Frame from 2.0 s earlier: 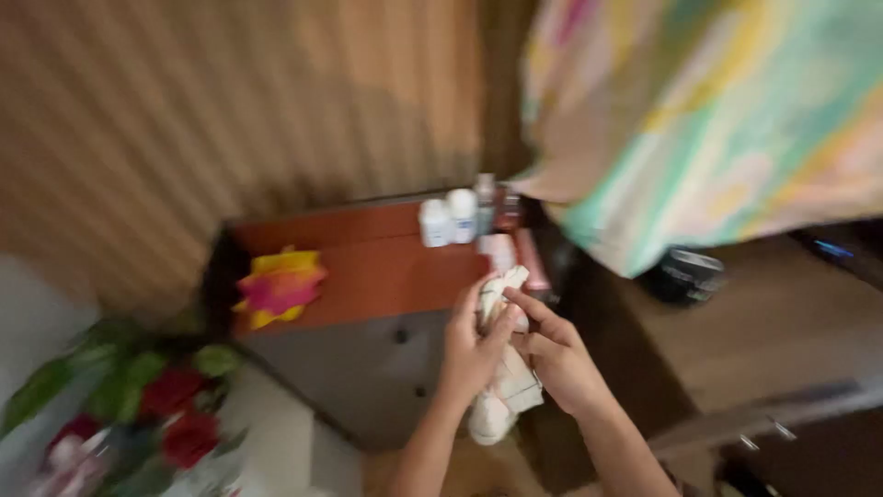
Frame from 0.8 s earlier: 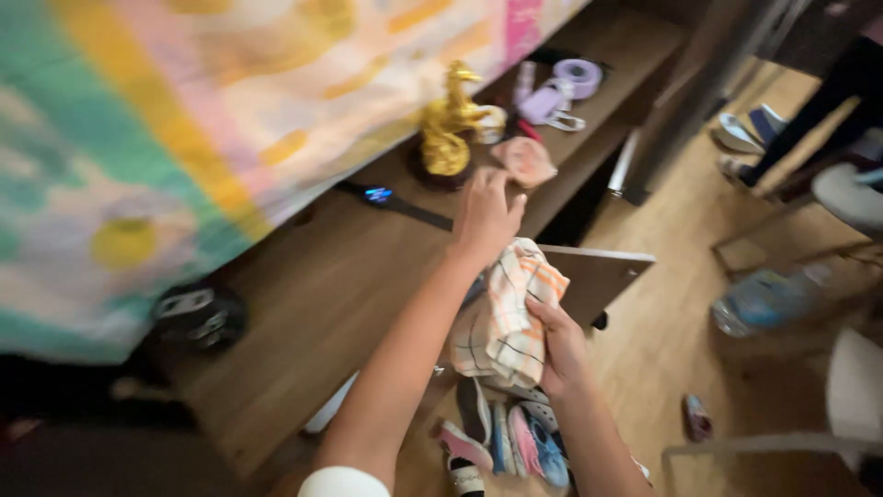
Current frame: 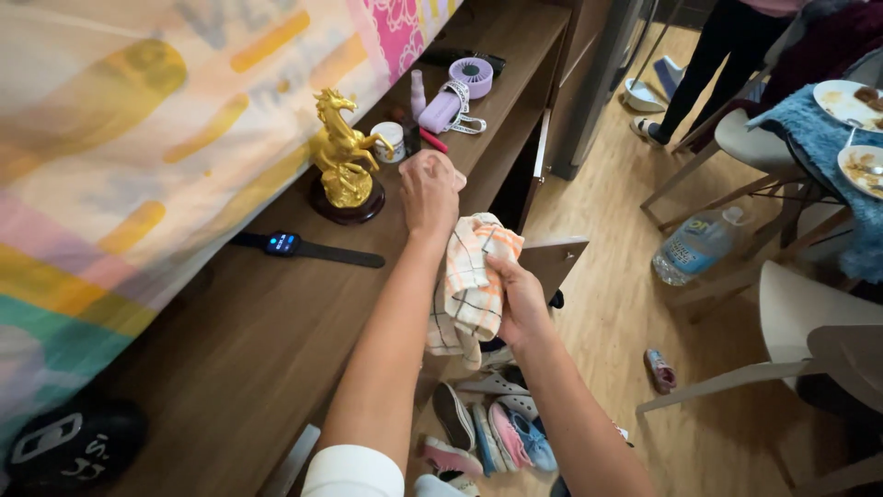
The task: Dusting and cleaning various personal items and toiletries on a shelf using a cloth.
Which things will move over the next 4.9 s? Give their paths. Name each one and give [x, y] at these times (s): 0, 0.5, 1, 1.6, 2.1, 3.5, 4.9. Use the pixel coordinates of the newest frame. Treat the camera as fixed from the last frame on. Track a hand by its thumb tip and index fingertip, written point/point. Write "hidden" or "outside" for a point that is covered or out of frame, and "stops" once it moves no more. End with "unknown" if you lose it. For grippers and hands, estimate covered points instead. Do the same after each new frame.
white and orange plaid cloth: [472, 283] [484, 257] [358, 345] outside outside outside outside
round peach compact: [439, 164] [435, 241] [354, 299] [202, 445] outside outside outside
left hand: [450, 184]/[434, 160] [416, 245]/[415, 205] [324, 339]/[346, 275] outside/[228, 441] outside outside outside
right hand: [492, 259]/[489, 253] [506, 238]/[502, 241] [362, 387]/[363, 330] outside outside outside outside

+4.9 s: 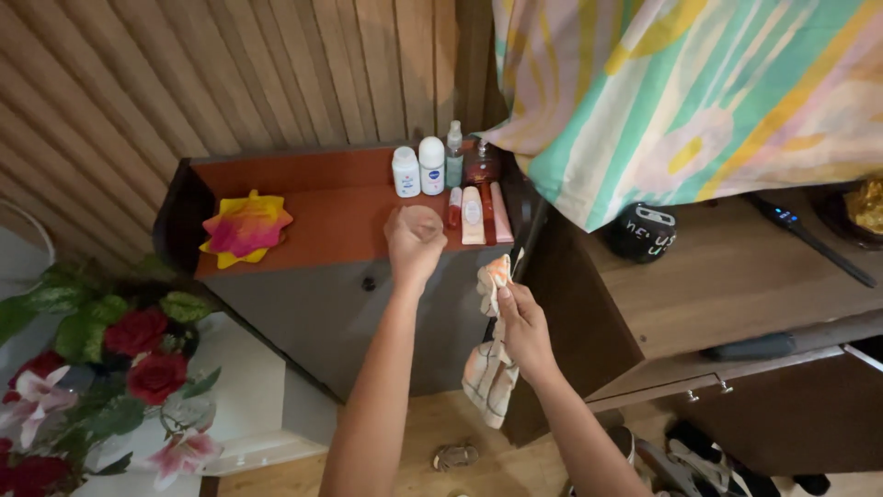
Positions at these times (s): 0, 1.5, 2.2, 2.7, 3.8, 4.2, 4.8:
white and orange plaid cloth: [490, 345] [493, 351] [556, 337] [758, 373] [880, 388] [867, 369] [751, 315]
rectangular pink blush palette: outside outside outside outside outside outside [749, 294]
left hand: [445, 239]/[406, 208] [457, 244]/[411, 205] [560, 274]/[551, 240] [788, 304]/[790, 310] [870, 305]/outside outside [738, 301]/[660, 257]
right hand: [498, 291]/[490, 283] [497, 299]/[483, 300] [566, 301]/[568, 273] [784, 338]/[780, 324] outside outside [759, 296]/[750, 269]

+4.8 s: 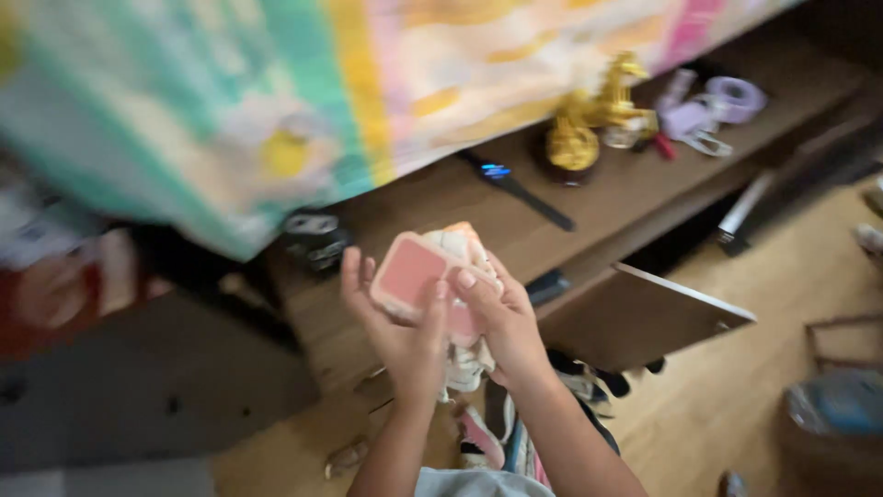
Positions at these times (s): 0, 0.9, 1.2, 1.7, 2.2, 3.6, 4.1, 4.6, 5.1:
white and orange plaid cloth: [466, 297] [258, 373] [255, 370] [265, 362] [264, 373] [158, 475] [218, 474] [198, 449] [38, 482]
rectangular pink blush palette: [430, 287] [163, 394] [157, 397] [170, 388] [173, 400] [29, 484] [124, 463] [77, 469] [40, 467]
black smartwatch: [495, 173] [500, 160] [496, 149] [445, 152] [463, 144] hidden hidden hidden hidden
left hand: [446, 287]/[354, 258] [170, 388]/[190, 360] [165, 390]/[183, 363] [181, 383]/[201, 358] [184, 391]/[202, 367] [56, 490]/[117, 411] [116, 459]/[162, 427] [54, 461]/[90, 419] [43, 457]/[82, 419]
right hand: [463, 277]/[467, 241] [502, 178]/[517, 152] [502, 164]/[514, 143] [458, 166]/[459, 143] [458, 149]/[465, 112] [81, 479]/[46, 422] [209, 408]/[227, 396] [203, 430]/[212, 415] outside

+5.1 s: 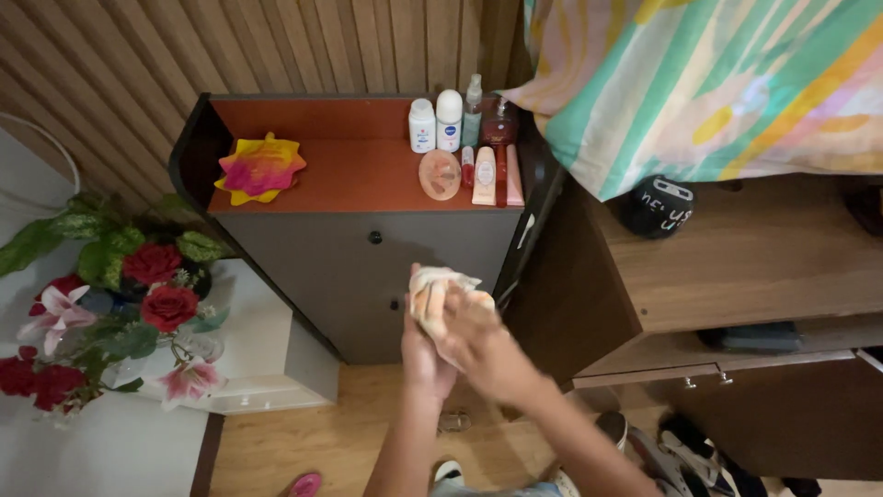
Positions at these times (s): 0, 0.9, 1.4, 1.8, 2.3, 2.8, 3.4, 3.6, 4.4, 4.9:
white and orange plaid cloth: [441, 300] [425, 317] [448, 308] [387, 305] [416, 302] [452, 344] [398, 333] [378, 354] [397, 327] [466, 336]
rectangular pink blush palette: [417, 293] [387, 268] [372, 305] [387, 314] [407, 324] [428, 336] hidden hidden hidden [404, 212]
left hand: [405, 288]/[431, 274] [347, 266]/[369, 246] [331, 291]/[332, 274] [368, 308]/[387, 282] [387, 316]/[401, 284] [397, 319]/[388, 302] [375, 332]/[391, 302] [349, 336]/[371, 302] [404, 307]/[394, 298] [405, 209]/[377, 187]
right hand: [446, 336]/[433, 314] [435, 331]/[425, 316] [444, 298]/[463, 264] [386, 329]/[378, 276] [412, 309]/[401, 269] [446, 305]/[434, 286] [407, 352]/[405, 320] [404, 371]/[394, 354] [411, 364]/[400, 326] [464, 304]/[470, 285]

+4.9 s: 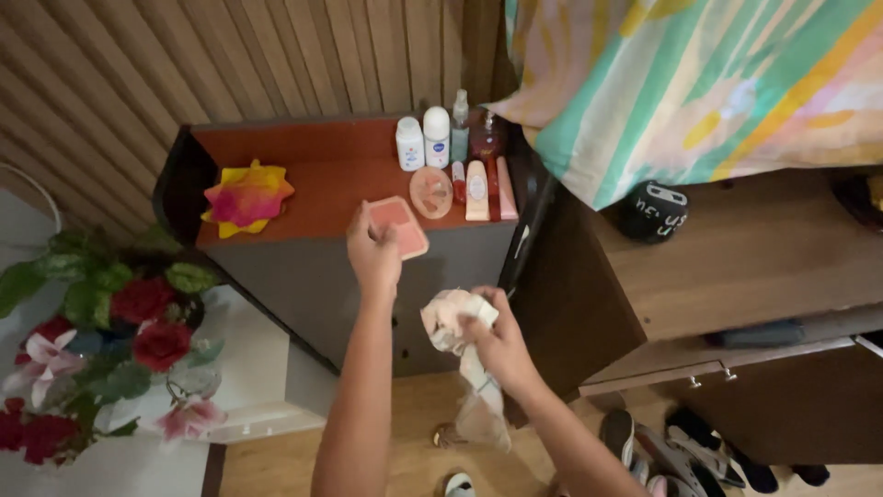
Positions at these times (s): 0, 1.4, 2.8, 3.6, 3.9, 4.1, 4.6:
white and orange plaid cloth: [466, 352] [435, 246] [441, 253] [488, 299] [528, 307] [536, 301] [550, 328]
rectangular pink blush palette: [395, 229] [382, 213] [419, 207] [436, 202] stops
left hand: [396, 225]/[366, 204] [395, 229]/[373, 202] [433, 228]/[423, 193] [499, 285]/[459, 239] [505, 308]/[498, 301] [492, 293]/[496, 291] [547, 322]/[536, 298]
right hand: [462, 319]/[467, 299] [435, 230]/[430, 211] [444, 231]/[433, 205] [521, 244]/[513, 253] [558, 261]/[552, 262] [584, 261]/[572, 257] [591, 311]/[602, 280]

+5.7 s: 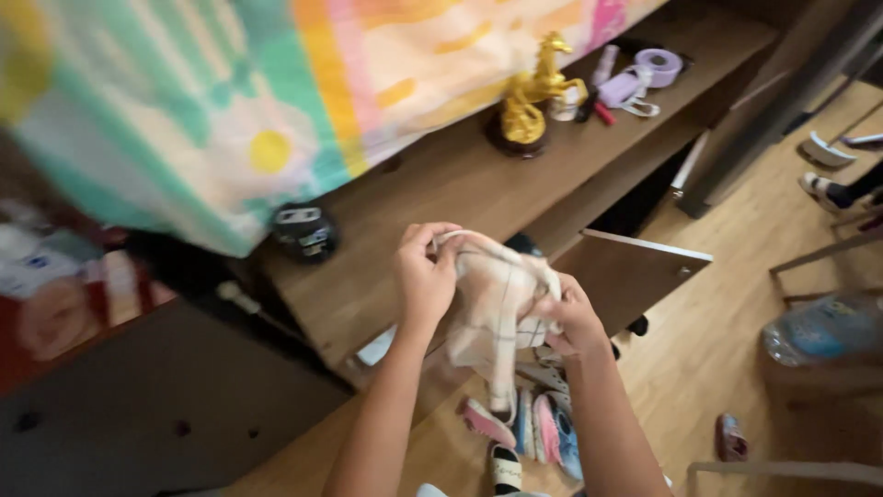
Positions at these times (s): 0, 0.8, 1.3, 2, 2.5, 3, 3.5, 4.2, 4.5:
white and orange plaid cloth: [494, 306] [599, 271] [619, 255] [632, 244] [612, 266] [425, 351] [236, 400] [287, 368] [289, 376]
black lipstick tube: [585, 108] [585, 108] [583, 114] [623, 160] [546, 238] [392, 389] [180, 480] [192, 439] [208, 412]
left hand: [465, 238]/[462, 233] [579, 147]/[567, 116] [566, 136]/[560, 105] [587, 172]/[583, 151] [510, 230]/[516, 206] [394, 348]/[409, 334] [229, 409]/[249, 377] [255, 395]/[254, 362] [242, 382]/[233, 371]
right hand: [538, 307]/[533, 300] [632, 252]/[600, 248] [640, 243]/[615, 244] [636, 232]/[639, 228] [602, 264]/[635, 232] [418, 372]/[413, 326] [233, 417]/[221, 376] [258, 389]/[280, 357] [280, 407]/[277, 377]

